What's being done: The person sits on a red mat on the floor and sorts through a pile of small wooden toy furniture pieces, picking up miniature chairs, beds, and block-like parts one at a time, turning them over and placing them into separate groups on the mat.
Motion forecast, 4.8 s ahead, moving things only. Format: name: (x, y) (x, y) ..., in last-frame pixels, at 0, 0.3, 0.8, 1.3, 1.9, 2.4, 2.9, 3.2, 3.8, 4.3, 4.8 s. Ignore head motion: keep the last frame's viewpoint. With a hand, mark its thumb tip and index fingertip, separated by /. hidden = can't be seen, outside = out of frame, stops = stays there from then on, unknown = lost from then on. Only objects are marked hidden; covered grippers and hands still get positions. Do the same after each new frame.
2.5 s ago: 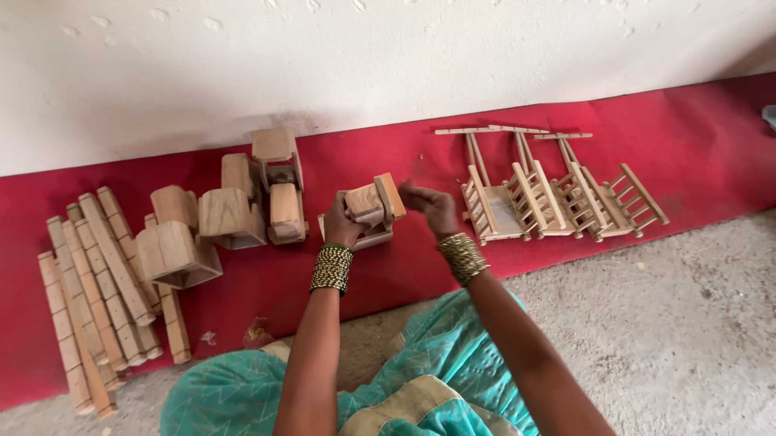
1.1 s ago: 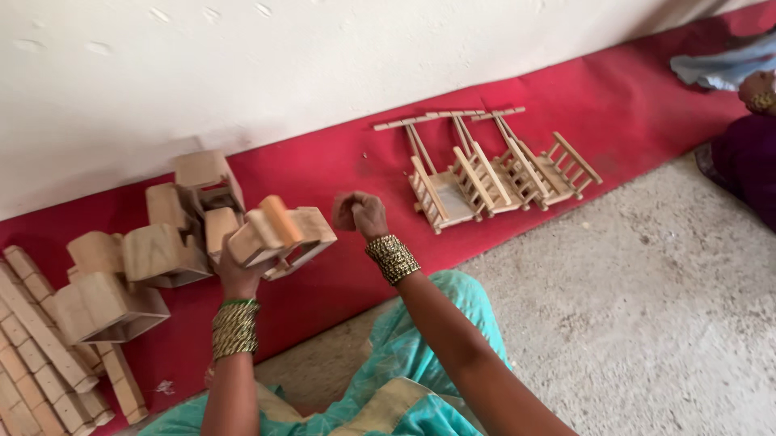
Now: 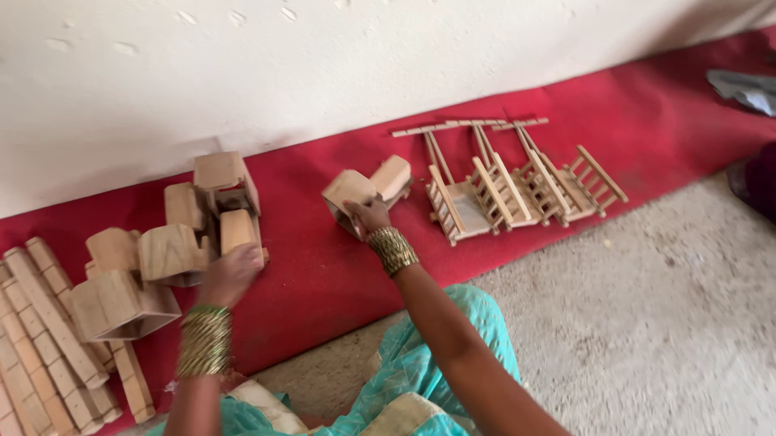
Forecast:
wooden toy truck body: (366, 194) (380, 154) (449, 144) stops
wooden toy truck body: (230, 207) (230, 207) (230, 207) (230, 207) (268, 199) (299, 231) (294, 231) (291, 240) (300, 238) stops
left hand: (263, 259)/(256, 244) (211, 264)/(204, 252) (188, 247)/(175, 236) (208, 236)/(194, 226) (215, 231)/(203, 221) (270, 247)/(250, 222) (292, 255)/(293, 215) (286, 249)/(290, 217) (296, 226)/(267, 201) (277, 204)/(257, 188) (290, 214)/(255, 188)
right hand: (341, 194)/(347, 200) (372, 143)/(372, 151) (445, 134)/(446, 138) (254, 187)/(289, 195) (275, 213)/(294, 210) (323, 248)/(332, 215) (282, 169)/(290, 143) (274, 198)/(268, 173) (277, 204)/(264, 187) (281, 212)/(260, 194) (286, 210)/(264, 191)

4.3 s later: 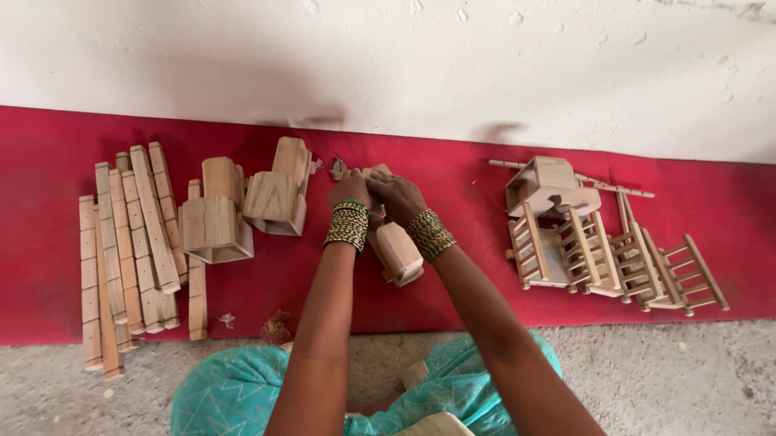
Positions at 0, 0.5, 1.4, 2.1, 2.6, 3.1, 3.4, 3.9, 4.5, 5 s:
wooden toy truck body: (388, 230) (388, 229) (385, 228) (349, 221) (359, 233) (362, 230) (357, 232) (364, 232) (380, 220) (378, 214)
small piece of sandpaper: (375, 176) (373, 175) (372, 184) (362, 198) (375, 190) (387, 198) (356, 189) (400, 203) (396, 200) (372, 209)
left hand: (369, 189)/(356, 167) (377, 203)/(354, 167) (378, 217)/(351, 166) (359, 230)/(311, 179) (353, 231)/(313, 180) (354, 231)/(315, 180) (348, 232)/(311, 185) (365, 229)/(320, 181) (368, 194)/(381, 198) (338, 203)/(364, 198)
right hand: (372, 198)/(361, 175) (375, 198)/(364, 174) (387, 206)/(361, 188) (364, 198)/(358, 189) (385, 185)/(376, 183) (377, 191)/(374, 187) (359, 188)/(354, 182) (394, 194)/(393, 191) (405, 205)/(395, 190) (378, 225)/(371, 206)

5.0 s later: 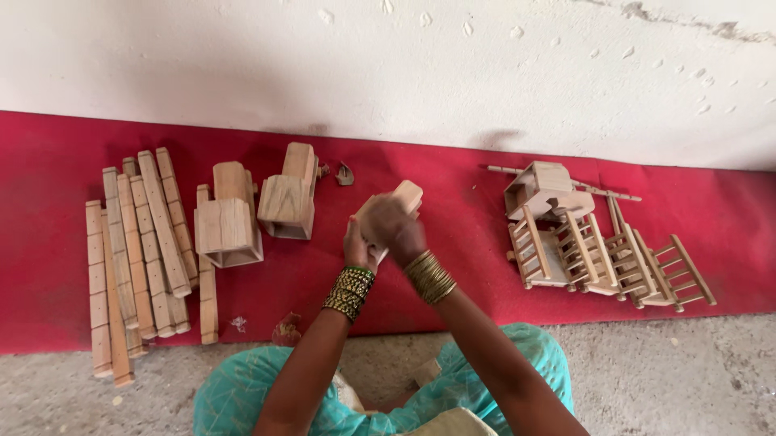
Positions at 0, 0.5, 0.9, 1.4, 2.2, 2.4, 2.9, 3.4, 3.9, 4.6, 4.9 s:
wooden toy truck body: (388, 216) (393, 223) (388, 227) (387, 226) (391, 232) (380, 241) (380, 241) (383, 238) (388, 240) (379, 243) (381, 237)
small piece of sandpaper: (378, 212) (413, 235) (414, 240) (413, 247) (446, 220) (428, 225) (426, 226) (426, 223) (430, 259) (426, 257) (395, 237)
left hand: (347, 206)/(370, 202) (337, 237)/(357, 229) (329, 238)/(349, 227) (330, 234)/(347, 225) (354, 193)/(359, 213) (341, 203)/(339, 217) (341, 203)/(342, 219) (339, 201)/(352, 219) (328, 198)/(340, 224) (321, 216)/(336, 235) (324, 206)/(339, 232)
right hand: (384, 228)/(377, 209) (410, 237)/(411, 221) (411, 249)/(403, 226) (414, 258)/(403, 232) (454, 228)/(439, 209) (435, 222)/(427, 201) (416, 234)/(403, 215) (424, 227)/(417, 211) (436, 268)/(422, 250) (424, 261)/(418, 244) (402, 243)/(391, 233)

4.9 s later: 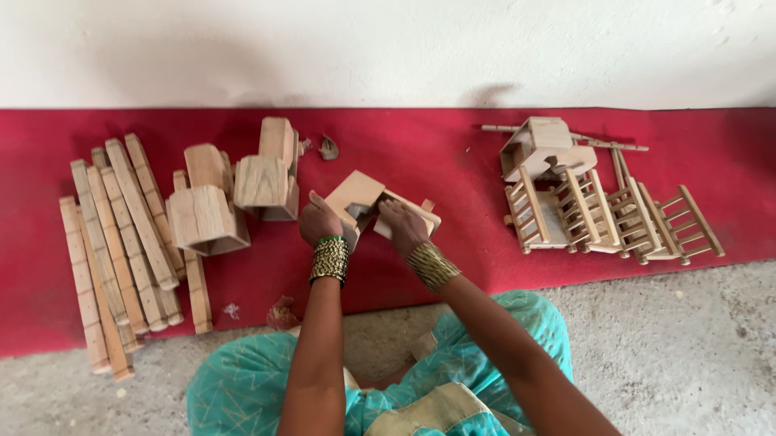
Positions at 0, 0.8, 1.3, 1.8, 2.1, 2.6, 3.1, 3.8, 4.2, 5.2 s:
wooden toy truck body: (372, 208) (376, 205) (371, 203) (371, 205) (371, 204) (375, 203) (379, 209) (500, 169) (508, 170) (502, 163)
small piece of sandpaper: (387, 207) (435, 185) (399, 196) (419, 180) (397, 199) (400, 201) (418, 196) (530, 211) (527, 207) (512, 199)
left hand: (309, 181)/(328, 207) (331, 161)/(330, 190) (321, 164)/(326, 186) (325, 163)/(327, 185) (326, 164)/(330, 186) (328, 164)/(330, 190) (334, 169)/(340, 196) (477, 162)/(474, 163) (490, 171)/(492, 170) (370, 194)/(371, 192)
right hand: (394, 213)/(382, 204) (437, 178)/(436, 166) (400, 186)/(395, 182) (421, 172)/(419, 169) (402, 189)/(400, 186) (405, 189)/(402, 184) (404, 194)/(404, 197) (526, 203)/(526, 205) (525, 207)/(527, 207) (515, 188)/(519, 187)

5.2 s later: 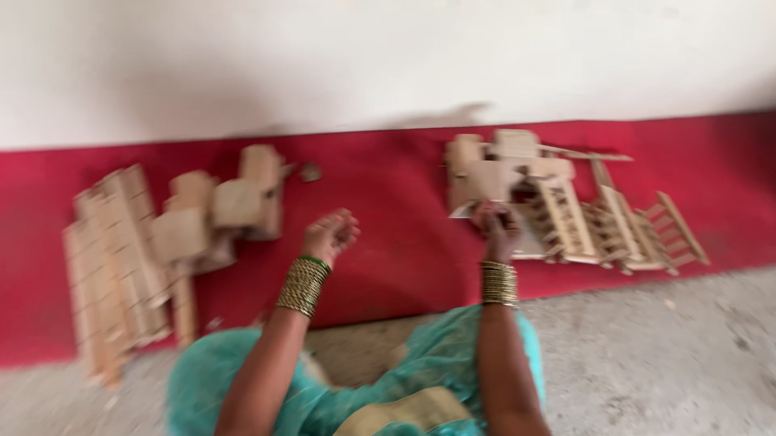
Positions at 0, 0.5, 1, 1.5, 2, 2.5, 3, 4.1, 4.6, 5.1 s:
wooden toy truck body with greenish roof: (251, 196) (253, 191) (297, 199) (328, 222) (325, 225) (328, 222) (337, 216) (354, 207) (339, 202) (346, 201)
small piece of sandpaper: (486, 212) (457, 231) (426, 229) (359, 238) (351, 238) (334, 237) (358, 229) (410, 204) (353, 194) (370, 196)
left hand: (346, 213)/(349, 211) (282, 194)/(222, 177) (268, 181)/(280, 195) (285, 217)/(304, 221) (281, 224)/(299, 225) (282, 222)/(302, 225) (304, 208)/(328, 209) (385, 201)/(371, 203) (364, 241)/(355, 226) (373, 245)/(363, 237)
right hand: (488, 201)/(492, 200) (449, 220)/(448, 207) (423, 221)/(418, 213) (358, 232)/(355, 217) (357, 237)/(344, 221) (349, 232)/(336, 218) (361, 229)/(353, 211) (411, 209)/(397, 195) (348, 193)/(338, 184) (370, 196)/(359, 181)

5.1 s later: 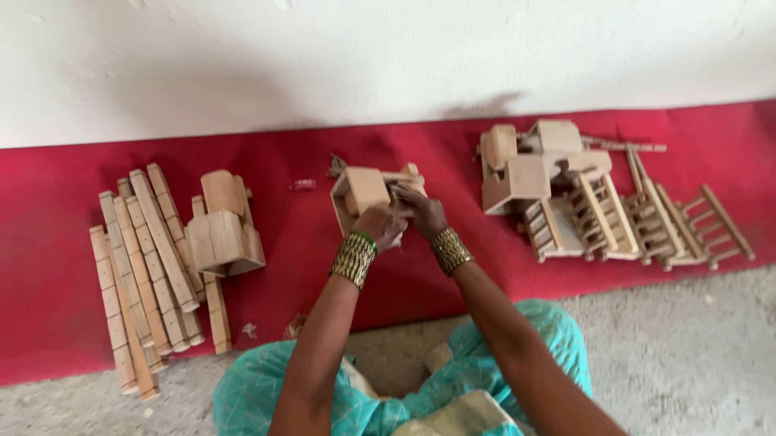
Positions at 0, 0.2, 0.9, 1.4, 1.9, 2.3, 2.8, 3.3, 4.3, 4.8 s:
wooden toy truck body with greenish roof: (376, 196) (375, 201) (372, 212) stops
small piece of sandpaper: (404, 191) (408, 184) (352, 190) (414, 200) (418, 198) (379, 192) (409, 199) (411, 191) (396, 202) (380, 232)
left hand: (403, 242)/(393, 234) (404, 238)/(390, 238) (397, 244)/(388, 244) (397, 244)/(387, 246) (398, 248)/(391, 249) (397, 251)/(388, 253) (397, 248)/(392, 248) (393, 250)/(392, 245) (341, 182)/(358, 204) (368, 204)/(364, 211)
right hand: (403, 191)/(392, 177) (403, 181)/(394, 170) (355, 199)/(337, 188) (417, 195)/(399, 192) (424, 185)/(408, 181) (387, 195)/(362, 182) (421, 201)/(395, 188) (423, 198)/(392, 183) (412, 206)/(395, 195) (393, 236)/(379, 222)

